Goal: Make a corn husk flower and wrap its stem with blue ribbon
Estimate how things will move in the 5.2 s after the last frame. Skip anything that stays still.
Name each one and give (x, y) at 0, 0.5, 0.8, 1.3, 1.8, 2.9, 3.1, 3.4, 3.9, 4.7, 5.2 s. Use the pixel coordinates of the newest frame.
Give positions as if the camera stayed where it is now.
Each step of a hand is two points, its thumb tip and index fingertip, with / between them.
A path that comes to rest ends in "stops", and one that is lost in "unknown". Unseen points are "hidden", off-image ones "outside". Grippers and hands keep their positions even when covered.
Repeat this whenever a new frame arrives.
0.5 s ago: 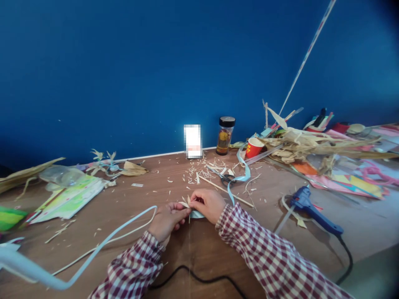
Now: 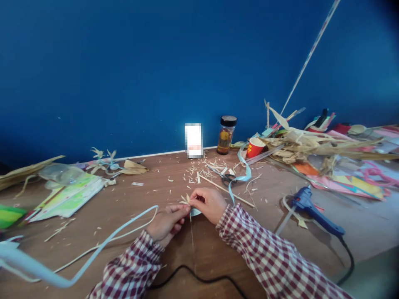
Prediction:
corn husk flower on wire stem: (188, 201) (185, 202) (183, 201) (184, 200) (184, 201) (186, 204) (186, 204) (184, 201) (186, 204) (190, 193) (189, 192)
left hand: (191, 207)/(190, 212) (188, 205)/(186, 211) (186, 204)/(183, 211) (187, 205)/(184, 209) (188, 206)/(184, 208) (190, 207)/(187, 204) (191, 207)/(187, 205) (188, 205)/(185, 205) (191, 208)/(189, 208) (184, 199)/(187, 203) (194, 211)/(189, 204)
right hand: (190, 202)/(192, 203) (192, 197)/(192, 204) (191, 203)/(195, 212) (193, 203)/(193, 212) (193, 205)/(192, 213) (194, 214)/(194, 215) (193, 214)/(194, 215) (192, 211)/(193, 215) (196, 209)/(198, 214) (198, 192)/(196, 203) (193, 200)/(194, 207)

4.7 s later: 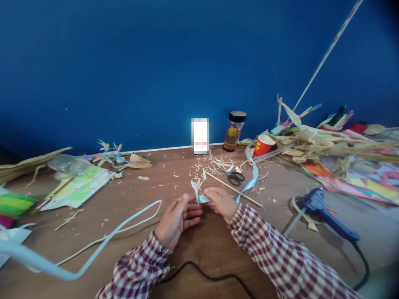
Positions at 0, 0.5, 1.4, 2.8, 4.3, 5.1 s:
corn husk flower on wire stem: (197, 189) (195, 189) (193, 187) (193, 187) (207, 185) (203, 189)
light blue ribbon: (251, 184) (252, 183) (251, 182) (254, 182) (264, 189) (263, 188)
left hand: (191, 195)/(193, 199) (201, 208)/(195, 200) (198, 202)/(193, 198) (200, 203)/(195, 203) (207, 204)/(205, 202) (204, 198)/(199, 202)
right hand: (204, 189)/(203, 199) (199, 197)/(200, 203) (199, 200)/(198, 206) (201, 196)/(197, 202) (206, 187)/(205, 196) (204, 192)/(202, 198)

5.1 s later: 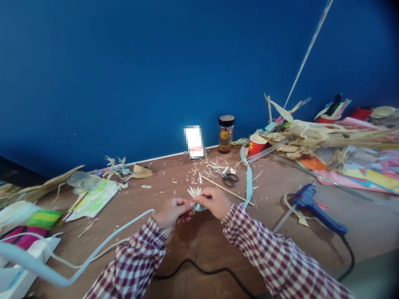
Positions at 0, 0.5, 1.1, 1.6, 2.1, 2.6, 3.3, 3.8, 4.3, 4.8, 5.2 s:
light blue ribbon: (249, 190) (249, 190) (248, 191) (247, 191) (244, 192) (244, 193) (243, 190) (241, 192) stops
left hand: (196, 203)/(193, 206) (196, 205)/(196, 209) (193, 202)/(190, 204) (193, 201)/(191, 204) (193, 201)/(189, 205) (189, 201)/(190, 201) (193, 200)/(193, 199) (191, 205)/(191, 199) (191, 203)/(192, 199) (186, 199)/(187, 204) (185, 199)/(187, 209)

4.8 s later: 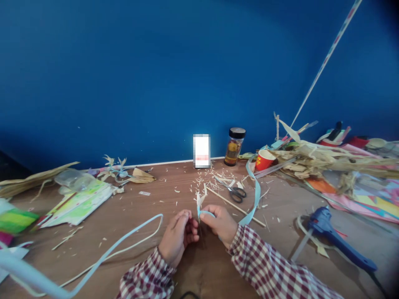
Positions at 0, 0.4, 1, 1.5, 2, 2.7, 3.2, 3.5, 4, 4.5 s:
corn husk flower on wire stem: (199, 202) (199, 202) (199, 202) (195, 206) (194, 207) (193, 208) (194, 207) (194, 207) (194, 209) (194, 211)
left hand: (192, 212)/(193, 218) (193, 211)/(193, 224) (195, 214)/(194, 212) (197, 217)/(199, 215) (195, 214)/(197, 216) (195, 215)/(195, 215) (196, 215)/(195, 216) (196, 216)/(196, 216) (198, 219)/(198, 218) (198, 219)/(197, 221)
right hand: (200, 213)/(203, 219) (200, 214)/(202, 219) (199, 214)/(202, 219) (197, 220)/(196, 225) (199, 216)/(198, 225) (200, 217)/(200, 224) (200, 216)/(200, 224) (198, 219)/(200, 224) (197, 222)/(199, 225) (196, 226)/(199, 227)

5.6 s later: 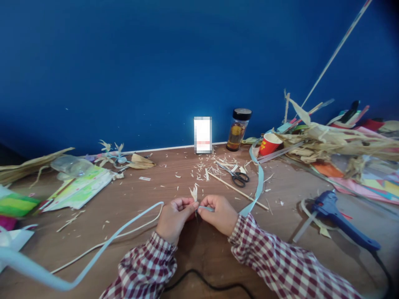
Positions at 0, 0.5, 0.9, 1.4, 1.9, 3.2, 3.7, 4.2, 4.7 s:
corn husk flower on wire stem: (195, 195) (195, 195) (200, 190) (200, 190) (195, 193) (198, 193) (198, 192) (197, 191) (201, 189)
light blue ribbon: (256, 199) (258, 200) (253, 196) stops
left hand: (200, 204)/(195, 202) (201, 204)/(196, 203) (198, 198)/(199, 199) (202, 205)/(203, 198) (201, 206)/(201, 206) (200, 204)/(201, 203) (201, 202)/(200, 203) (202, 202)/(201, 202) (202, 204)/(201, 197)
right hand: (199, 210)/(202, 213) (199, 211)/(201, 214) (200, 204)/(201, 208) (200, 204)/(204, 207) (200, 209)/(204, 209) (201, 207)/(202, 206) (200, 205)/(203, 209) (199, 204)/(204, 207) (200, 201)/(203, 205)

